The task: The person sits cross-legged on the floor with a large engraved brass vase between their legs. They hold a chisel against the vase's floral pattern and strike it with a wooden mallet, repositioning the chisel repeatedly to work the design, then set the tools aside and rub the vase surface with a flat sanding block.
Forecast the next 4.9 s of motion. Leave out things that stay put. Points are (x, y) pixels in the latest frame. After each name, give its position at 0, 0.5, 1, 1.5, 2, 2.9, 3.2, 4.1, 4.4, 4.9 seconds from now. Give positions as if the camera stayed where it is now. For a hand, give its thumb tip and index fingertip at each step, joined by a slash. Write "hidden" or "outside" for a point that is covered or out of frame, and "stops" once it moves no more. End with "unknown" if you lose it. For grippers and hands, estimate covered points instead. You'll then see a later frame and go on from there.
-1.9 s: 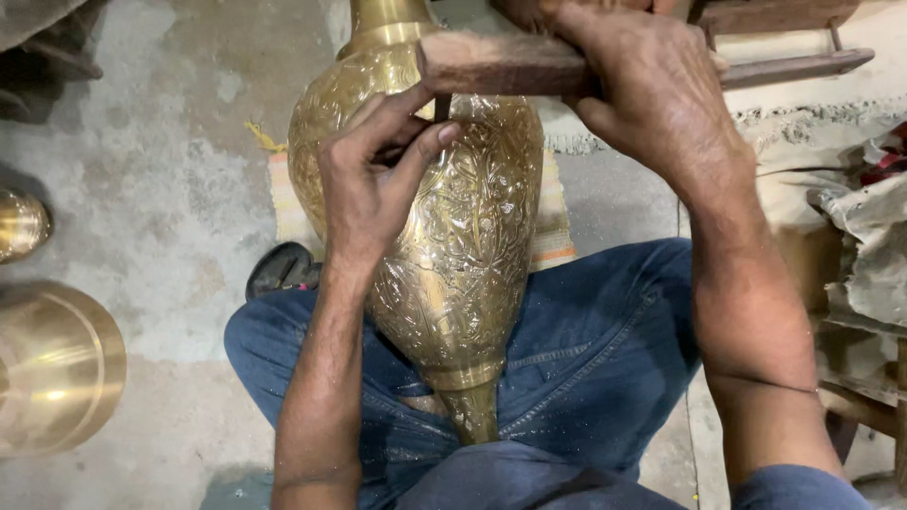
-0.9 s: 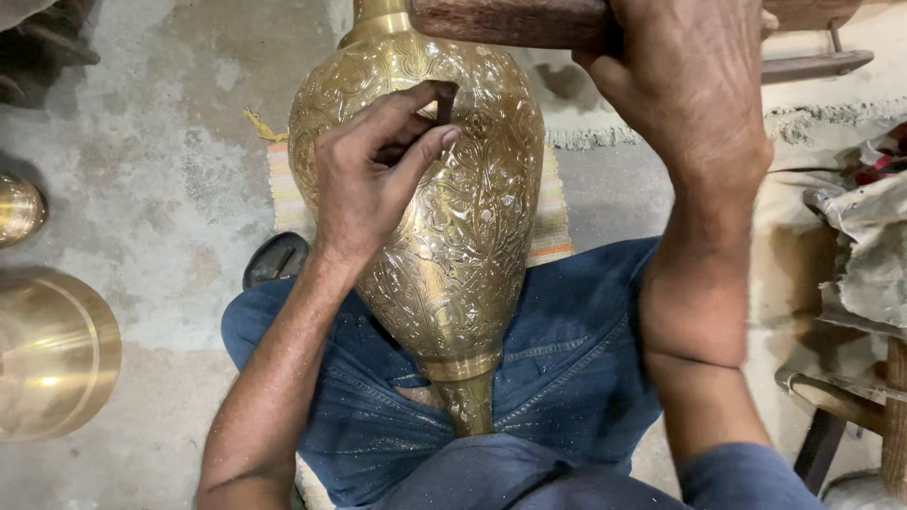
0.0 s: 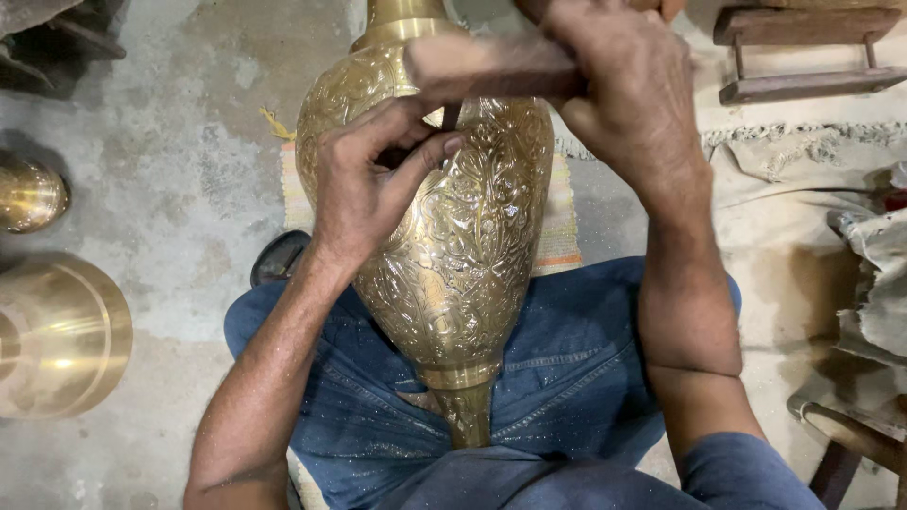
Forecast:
wooden mallet stick: (539, 68) (531, 59) (565, 41) (528, 57) (532, 70) (593, 32) (550, 72) (551, 60) (536, 75) (546, 63)
left hand: (453, 145)/(444, 110) (456, 145)/(447, 102) (450, 148)/(444, 112) (454, 148)/(447, 119) (456, 148)/(452, 106) (444, 139)/(436, 94) stops
right hand: (546, 75)/(553, 38) (554, 78)/(541, 32) (533, 78)/(546, 64) (540, 78)/(545, 58) (542, 65)/(536, 30) (577, 67)/(572, 31) (560, 80)/(558, 33) (558, 89)/(564, 53) (549, 84)/(553, 45) (563, 69)/(566, 21)

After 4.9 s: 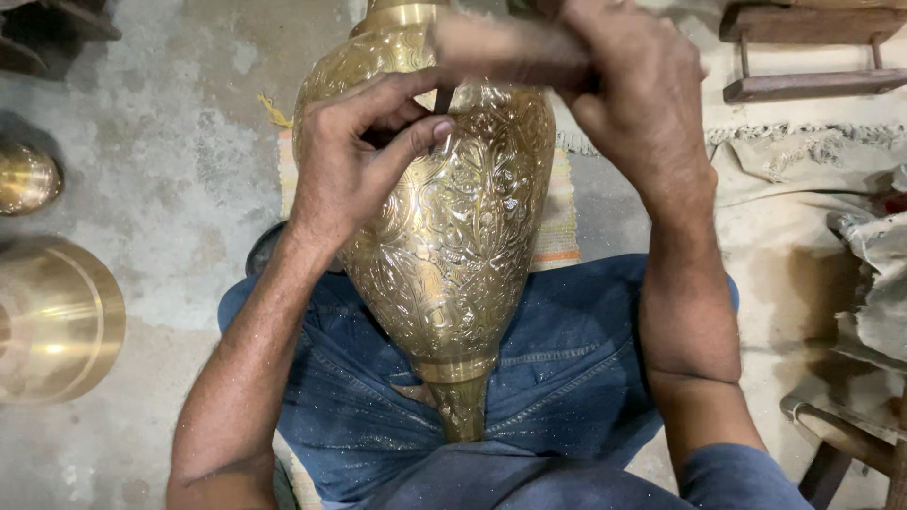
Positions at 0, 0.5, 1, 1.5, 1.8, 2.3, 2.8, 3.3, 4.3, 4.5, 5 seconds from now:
small dark metal chisel: (442, 103) (444, 103) (442, 110) (441, 111) (439, 110) (384, 88) (437, 115) stops
wooden mallet stick: (550, 55) (576, 38) (532, 65) (540, 62) (564, 48) (554, 63) (563, 54) (583, 26) (543, 66) stops
left hand: (446, 128)/(439, 82) (442, 129)/(435, 83) (443, 131)/(435, 100) (444, 134)/(435, 101) (441, 138)/(439, 95) (404, 106)/(388, 65) (444, 136)/(430, 89) (449, 136)/(437, 92) (449, 136)/(438, 95) (451, 137)/(435, 111) (449, 135)/(440, 91)
right hand: (567, 62)/(571, 13) (558, 75)/(564, 43) (544, 73)/(553, 28) (555, 78)/(550, 29) (547, 89)/(554, 44) (573, 73)/(574, 34) (577, 70)/(574, 22) (549, 55)/(568, 31) (555, 70)/(552, 28) (551, 74)/(559, 50) (555, 70)/(548, 21)

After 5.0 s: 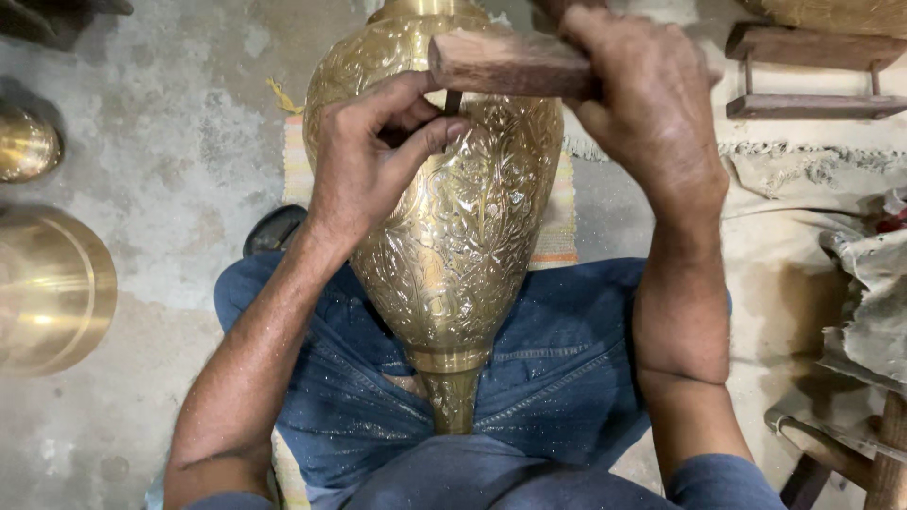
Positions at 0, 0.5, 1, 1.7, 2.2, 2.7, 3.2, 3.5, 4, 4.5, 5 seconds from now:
wooden mallet stick: (556, 69) (562, 36) (588, 38) (579, 38) (604, 31) (577, 44) (549, 76) (546, 68) (568, 48) stops
left hand: (457, 128)/(451, 83) (456, 131)/(444, 101) (456, 132)/(447, 93) (455, 134)/(448, 91) (451, 136)/(445, 92) (452, 131)/(445, 93) (450, 139)/(440, 112) (452, 135)/(443, 101) (448, 136)/(439, 109) (450, 137)/(445, 98) (447, 135)/(443, 94)
right hand: (565, 71)/(562, 21) (548, 61)/(572, 34) (562, 67)/(573, 57) (563, 65)/(555, 14) (568, 48)/(581, 39) (555, 74)/(563, 43) (565, 70)/(576, 47) (566, 71)/(559, 21) (553, 75)/(566, 51) (551, 87)/(539, 15) (551, 61)/(556, 11)

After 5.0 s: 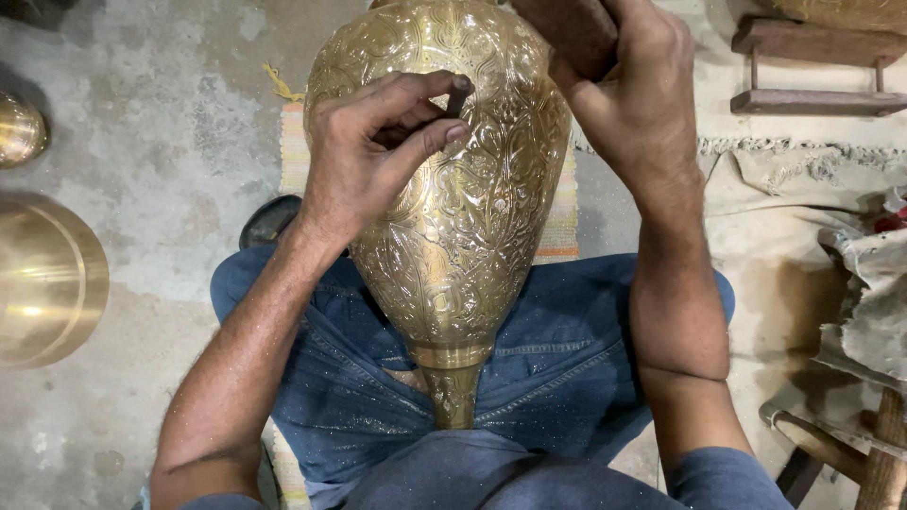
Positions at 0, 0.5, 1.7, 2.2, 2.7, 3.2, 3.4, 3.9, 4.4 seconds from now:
wooden mallet stick: (581, 33) (583, 34) (584, 37) (595, 34) (550, 71) (554, 71) (559, 51) (556, 74) (555, 66)
left hand: (454, 127)/(451, 84) (452, 126)/(448, 90) (452, 125)/(446, 84) (454, 130)/(448, 95) (455, 130)/(449, 90) (447, 130)/(438, 96) (444, 134)/(433, 94) (448, 135)/(438, 96) (447, 136)/(441, 95)
right hand: (562, 52)/(569, 1) (552, 65)/(578, 48) (555, 57)/(582, 48) (558, 60)/(582, 65) (565, 76)/(568, 20) (567, 73)/(573, 39) (565, 54)/(576, 18) (574, 58)/(580, 27) (570, 66)/(573, 34)

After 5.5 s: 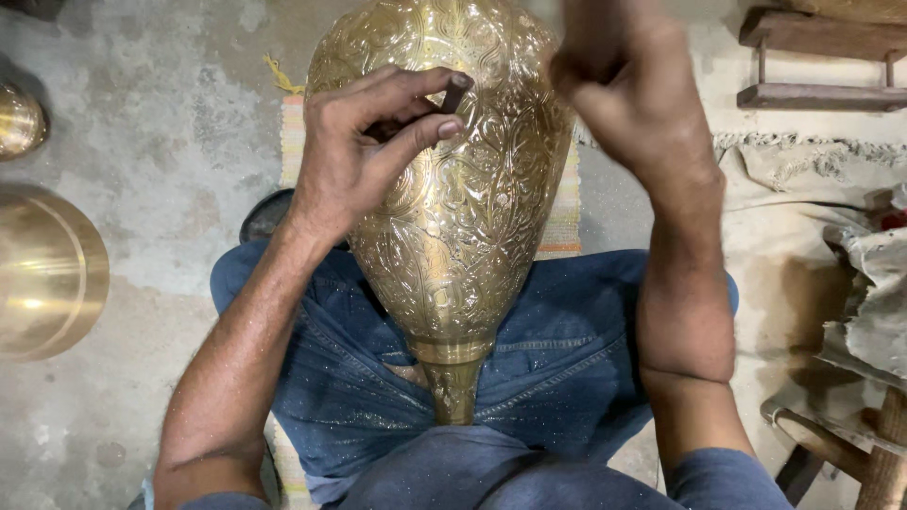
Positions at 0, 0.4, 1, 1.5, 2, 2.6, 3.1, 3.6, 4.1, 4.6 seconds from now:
small dark metal chisel: (451, 102) (452, 103) (447, 104) (441, 100) (447, 99) (451, 99) (450, 101) (434, 91) (446, 94) (447, 96)
wooden mallet stick: (592, 34) (571, 29) (562, 58) (592, 18) (591, 21) (567, 45) (563, 64) (562, 54) (564, 32) (567, 38)
left hand: (450, 126)/(452, 83) (451, 129)/(446, 87) (448, 128)/(444, 88) (445, 127)/(442, 87) (448, 124)/(447, 80) (450, 123)/(448, 82) (451, 126)/(449, 84) (432, 100)/(430, 63) (447, 117)/(447, 67) (445, 122)/(450, 76)
right hand: (561, 68)/(572, 47) (569, 58)/(592, 43) (578, 63)/(602, 29) (607, 31)/outside (564, 41)/(596, 30) (571, 70)/(587, 47) (578, 54)/(589, 42) (584, 65)/(584, 17) (574, 64)/outside (578, 44)/(596, 20)

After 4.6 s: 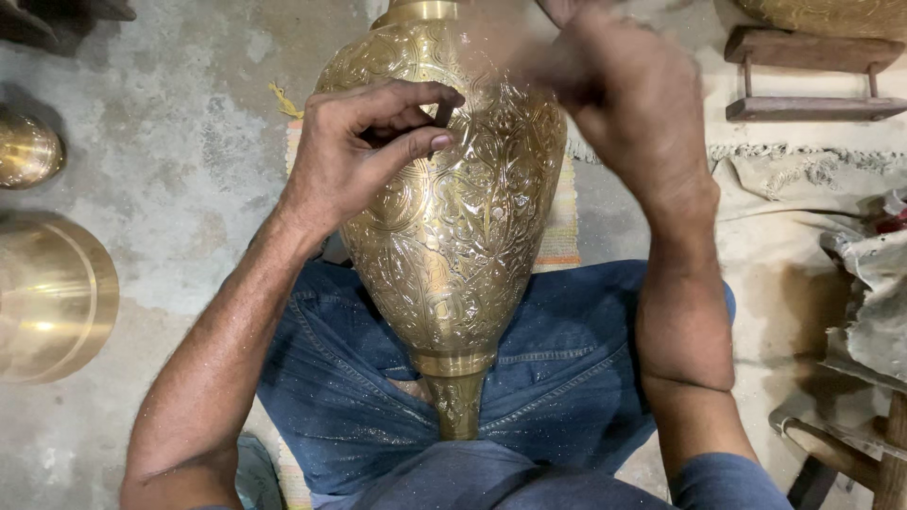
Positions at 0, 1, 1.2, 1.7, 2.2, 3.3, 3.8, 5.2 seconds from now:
wooden mallet stick: (553, 61) (548, 87) (608, 44) (574, 52) (592, 45) (550, 67) (583, 50) (540, 84)
right hand: (564, 66)/(579, 43) (559, 95)/(563, 62) (553, 62)/(571, 46) (558, 102)/(566, 69) (574, 70)/(578, 27) (554, 104)/(563, 73) (554, 83)/(572, 71) (577, 89)/(561, 61)

